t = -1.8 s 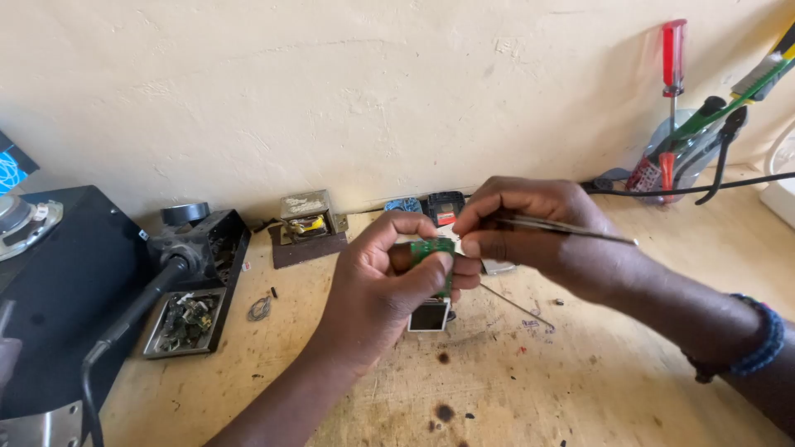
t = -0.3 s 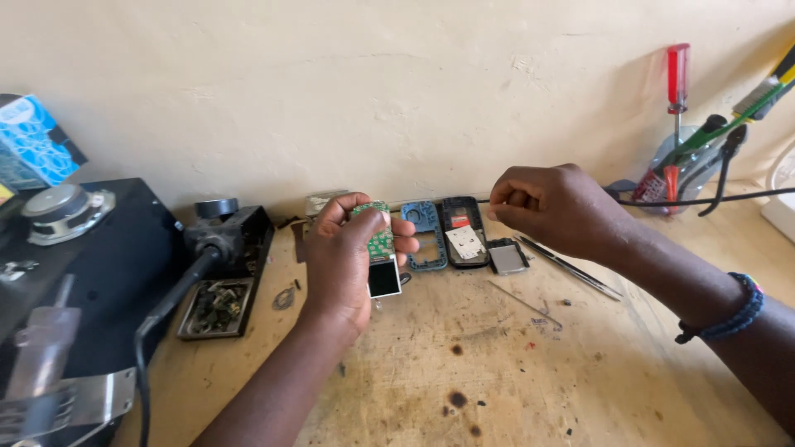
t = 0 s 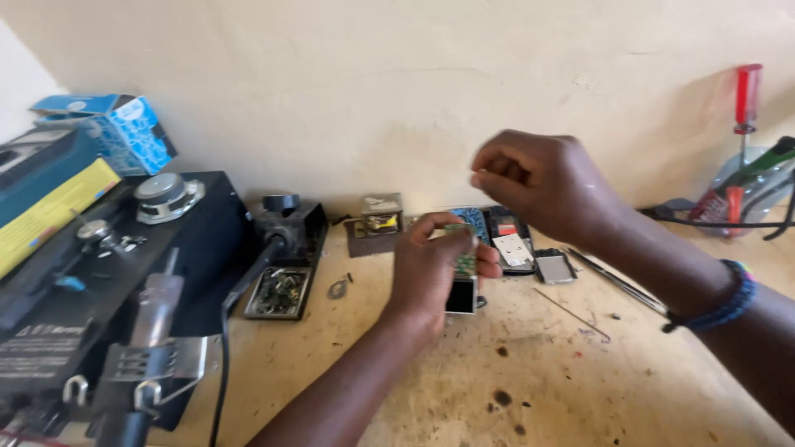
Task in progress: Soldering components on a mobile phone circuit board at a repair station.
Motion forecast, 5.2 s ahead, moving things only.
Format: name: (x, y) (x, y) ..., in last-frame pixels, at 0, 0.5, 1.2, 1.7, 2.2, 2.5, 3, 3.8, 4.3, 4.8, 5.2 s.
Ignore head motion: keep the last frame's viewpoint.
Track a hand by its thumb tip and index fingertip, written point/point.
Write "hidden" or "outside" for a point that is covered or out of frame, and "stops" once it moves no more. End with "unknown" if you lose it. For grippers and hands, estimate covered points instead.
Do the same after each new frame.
green phone circuit board with screen: (462, 269) (448, 263) (534, 407) (347, 261) (353, 274) (352, 275) (351, 269) (351, 270) (408, 240) (387, 277) (390, 271)
black corded soldering iron: (255, 269) (234, 289) (483, 137) (436, 194) (442, 192) (476, 174) (536, 176) (627, 155) (656, 179) (597, 193) (531, 234)
left hand: (472, 237)/(462, 223) (457, 246)/(450, 228) (565, 408)/(561, 379) (362, 230)/(356, 216) (373, 245)/(365, 238) (371, 247)/(367, 239) (368, 248)/(369, 239) (367, 238)/(365, 241) (425, 212)/(416, 210) (422, 250)/(420, 241) (417, 257)/(423, 249)
right hand: (479, 181)/(475, 167) (255, 278)/(237, 266) (485, 114)/(464, 139) (424, 198)/(424, 194) (421, 202)/(427, 196) (467, 167)/(462, 171) (542, 157)/(546, 166) (603, 152)/(616, 149) (640, 180)/(638, 183) (581, 188)/(586, 187) (518, 227)/(517, 230)

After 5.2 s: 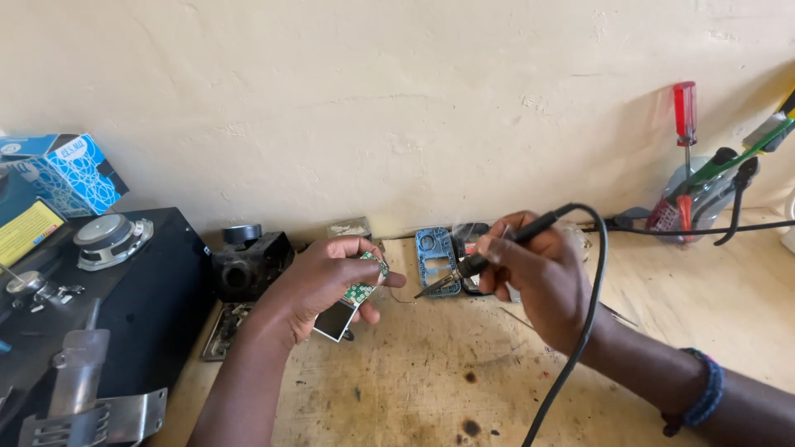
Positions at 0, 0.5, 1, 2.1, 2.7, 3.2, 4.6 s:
green phone circuit board with screen: (352, 299) (351, 306) (345, 306) (339, 306) (339, 307) (339, 307) (403, 294)
black corded soldering iron: (494, 252) (496, 264) (493, 266) (494, 267) (495, 269) (493, 271) (539, 235)
left hand: (378, 284)/(386, 272) (379, 290)/(386, 280) (372, 289)/(377, 278) (368, 294)/(377, 283) (368, 293)/(376, 281) (367, 292)/(375, 280) (434, 265)/(427, 253)
right hand: (482, 245)/(481, 247) (482, 251)/(485, 261) (480, 255)/(485, 261) (480, 257)/(484, 264) (481, 260)/(486, 263) (477, 270)/(484, 263) (526, 240)/(539, 229)

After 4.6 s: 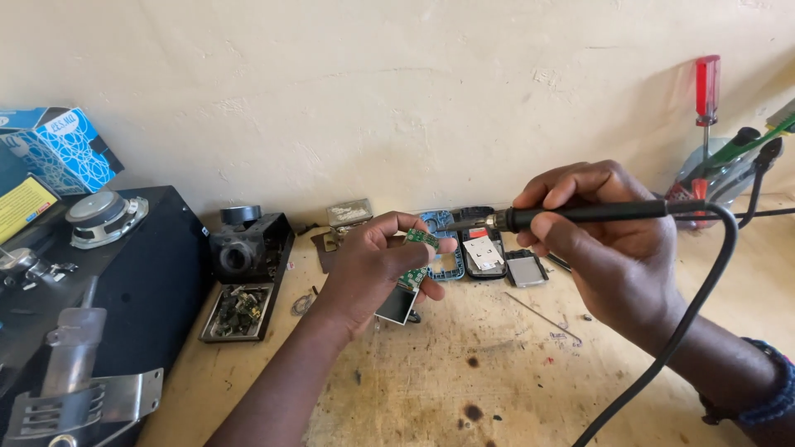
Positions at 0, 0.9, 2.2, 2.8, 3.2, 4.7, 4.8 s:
black corded soldering iron: (553, 217) (547, 230) (543, 242) (542, 246) (554, 240) (543, 250) (543, 251)
right hand: (539, 222)/(553, 211) (520, 236)/(534, 225) (514, 247)/(529, 238) (513, 250)/(527, 241) (529, 241)/(544, 231) (516, 253)/(531, 243) (514, 253)/(530, 242)

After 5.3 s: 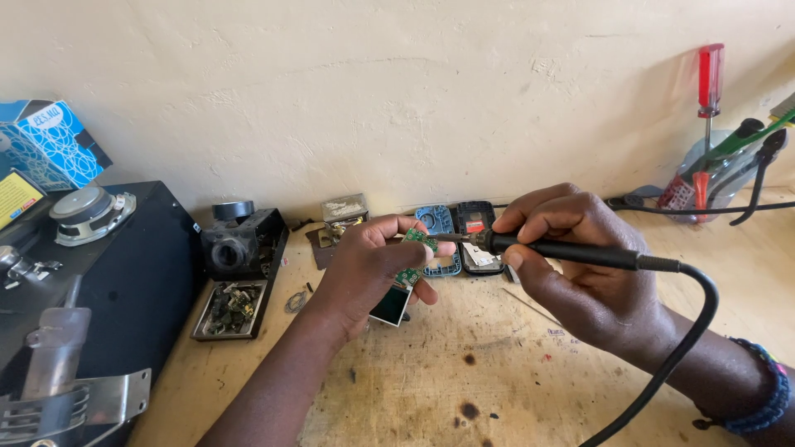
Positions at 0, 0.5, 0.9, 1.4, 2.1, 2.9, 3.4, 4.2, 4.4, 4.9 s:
green phone circuit board with screen: (404, 277) (404, 278) (402, 275) (396, 271) (358, 242) (364, 244) (386, 268) stops
black corded soldering iron: (542, 248) (539, 252) (550, 246) (548, 245) (502, 257) (522, 243) (541, 237) (530, 249) stops
left hand: (444, 251)/(433, 244) (435, 253)/(436, 243) (430, 249)/(431, 246) (423, 243)/(426, 228) (376, 212)/(377, 214) (383, 216)/(384, 220) (408, 248)/(416, 247) (411, 252)/(415, 254) (412, 252)/(416, 255) (413, 251)/(414, 249)
right hand: (516, 253)/(526, 240) (515, 257)/(524, 247) (526, 249)/(538, 241) (523, 246)/(536, 239) (480, 259)/(487, 254) (501, 249)/(511, 239) (518, 242)/(530, 232) (506, 253)/(514, 242) (507, 251)/(518, 241) (502, 256)/(512, 245)

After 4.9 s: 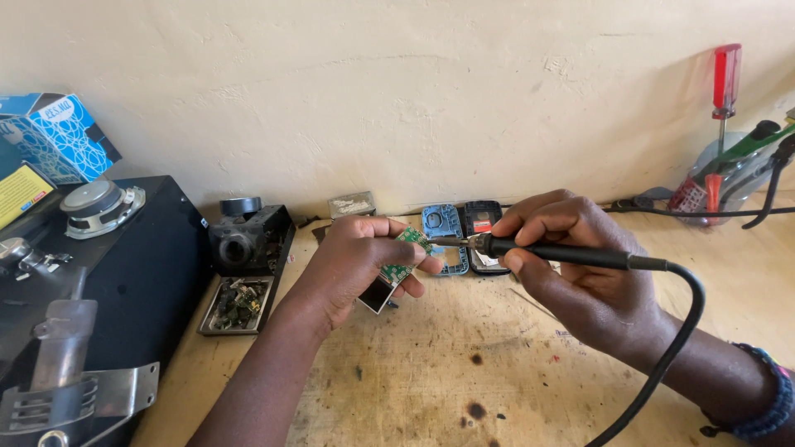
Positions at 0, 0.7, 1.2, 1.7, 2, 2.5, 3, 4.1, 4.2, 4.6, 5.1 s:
green phone circuit board with screen: (394, 269) (392, 270) (392, 270) (393, 271) (394, 271) (394, 272) (394, 272) (365, 259) (362, 267) (366, 273) (366, 274)
black corded soldering iron: (538, 251) (537, 252) (536, 254) (537, 256) (547, 251) (541, 252) (547, 227) (524, 242) (513, 251) stops
left hand: (421, 250)/(423, 247) (419, 251)/(416, 242) (419, 251)/(420, 244) (419, 252)/(419, 250) (420, 250)/(419, 242) (421, 251)/(420, 246) (422, 251)/(420, 249) (389, 238)/(394, 239) (386, 250)/(385, 241) (390, 259)/(400, 269) (392, 260)/(399, 266)
right hand: (512, 256)/(524, 245) (512, 256)/(518, 245) (511, 260)/(518, 247) (514, 262)/(520, 250) (522, 255)/(532, 246) (516, 258)/(526, 246) (534, 221)/(543, 222) (503, 249)/(513, 236) (491, 257)/(497, 248) (490, 258)/(494, 251) (490, 259)/(494, 254)

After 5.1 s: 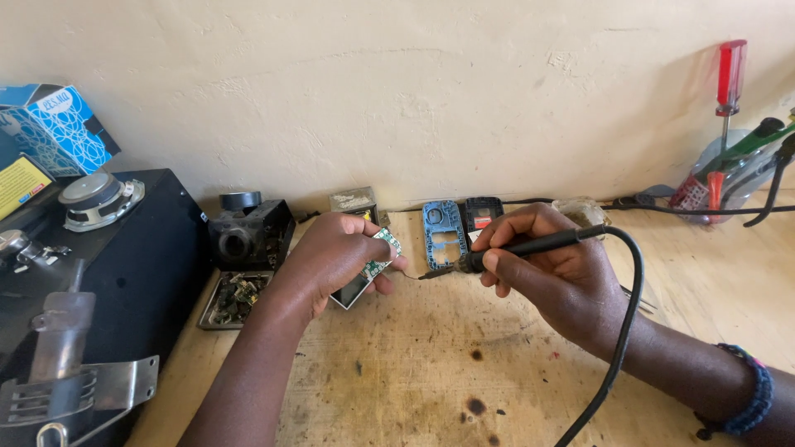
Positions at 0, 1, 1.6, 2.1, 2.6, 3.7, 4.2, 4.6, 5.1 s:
green phone circuit board with screen: (366, 269) (376, 266) (384, 273) (384, 274) (384, 275) (387, 271) (387, 272) (393, 261) (415, 245)
black corded soldering iron: (511, 251) (546, 232) (532, 247) (529, 248) (526, 250) (530, 254) (532, 257) (565, 225) (550, 203)
left hand: (392, 255)/(399, 262) (404, 248)/(402, 236) (412, 256)/(408, 241) (413, 257)/(415, 249) (415, 256)/(413, 246) (415, 255)/(406, 234) (418, 253)/(415, 241) (422, 242)/(427, 236) (435, 243)/(430, 228)
right hand: (491, 255)/(495, 250) (525, 234)/(537, 227) (507, 254)/(518, 241) (505, 255)/(515, 242) (504, 256)/(513, 245) (505, 259)/(514, 250) (508, 261)/(515, 251) (543, 227)/(556, 216) (530, 219)/(532, 187)

